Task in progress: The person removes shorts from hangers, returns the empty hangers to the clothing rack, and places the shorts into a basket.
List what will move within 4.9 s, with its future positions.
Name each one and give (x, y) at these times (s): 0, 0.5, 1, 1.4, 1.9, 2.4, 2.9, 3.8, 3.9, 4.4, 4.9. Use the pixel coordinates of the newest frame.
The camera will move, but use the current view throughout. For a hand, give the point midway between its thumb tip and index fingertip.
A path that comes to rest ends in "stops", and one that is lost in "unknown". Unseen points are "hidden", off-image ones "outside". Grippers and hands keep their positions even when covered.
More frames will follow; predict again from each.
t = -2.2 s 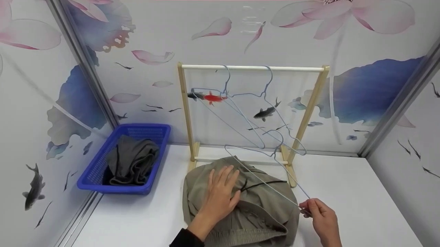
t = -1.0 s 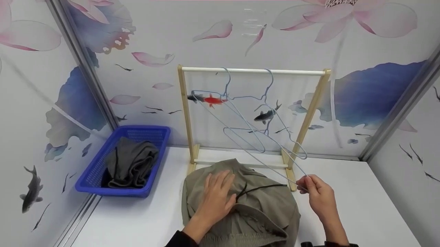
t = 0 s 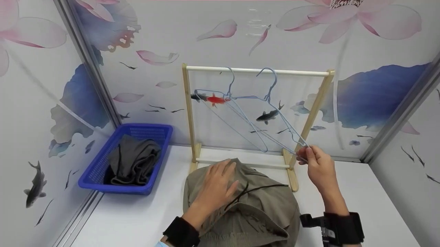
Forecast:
left hand: (240, 171) (241, 168) (241, 169) (240, 171) (237, 176) (234, 178) (235, 182) (246, 194) (247, 195) (256, 205) (254, 215)
right hand: (304, 150) (300, 144) (298, 145) (296, 148) (294, 156) (294, 163) (293, 174) (285, 193) (284, 195) (283, 199) (282, 199)

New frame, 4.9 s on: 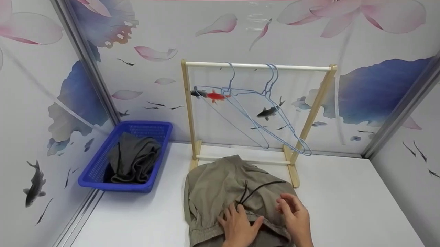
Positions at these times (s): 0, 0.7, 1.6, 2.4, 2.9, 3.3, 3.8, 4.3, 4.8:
khaki drawstring shorts: (241, 204) (240, 204) (232, 203) (227, 206) (230, 199) (223, 197) (218, 201) stops
left hand: (255, 211) (252, 213) (237, 205) (229, 206) (224, 183) (216, 172) (228, 188) (232, 187) (229, 192)
right hand: (283, 196) (285, 197) (276, 198) (267, 195) (269, 191) (270, 192) (271, 195) (272, 195) (269, 195)

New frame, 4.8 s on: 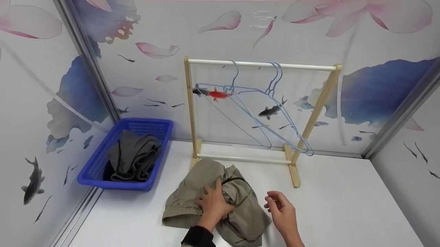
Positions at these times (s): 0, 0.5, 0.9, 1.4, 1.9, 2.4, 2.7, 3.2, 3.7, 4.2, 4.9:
khaki drawstring shorts: (219, 200) (213, 201) (205, 202) (198, 198) (193, 181) (188, 165) (179, 154) (165, 145) (150, 140) (137, 139) (135, 148)
left hand: (230, 191) (220, 194) (210, 192) (198, 187) (190, 174) (179, 159) (169, 149) (153, 141) (138, 134) (124, 130) (125, 140)
right hand: (270, 195) (262, 194) (253, 193) (243, 193) (236, 192) (232, 190) (231, 189) (231, 189) (230, 188) (232, 189) (234, 190)

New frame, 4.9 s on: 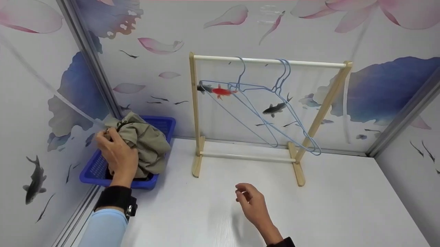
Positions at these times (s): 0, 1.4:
left hand: (128, 138) (153, 155)

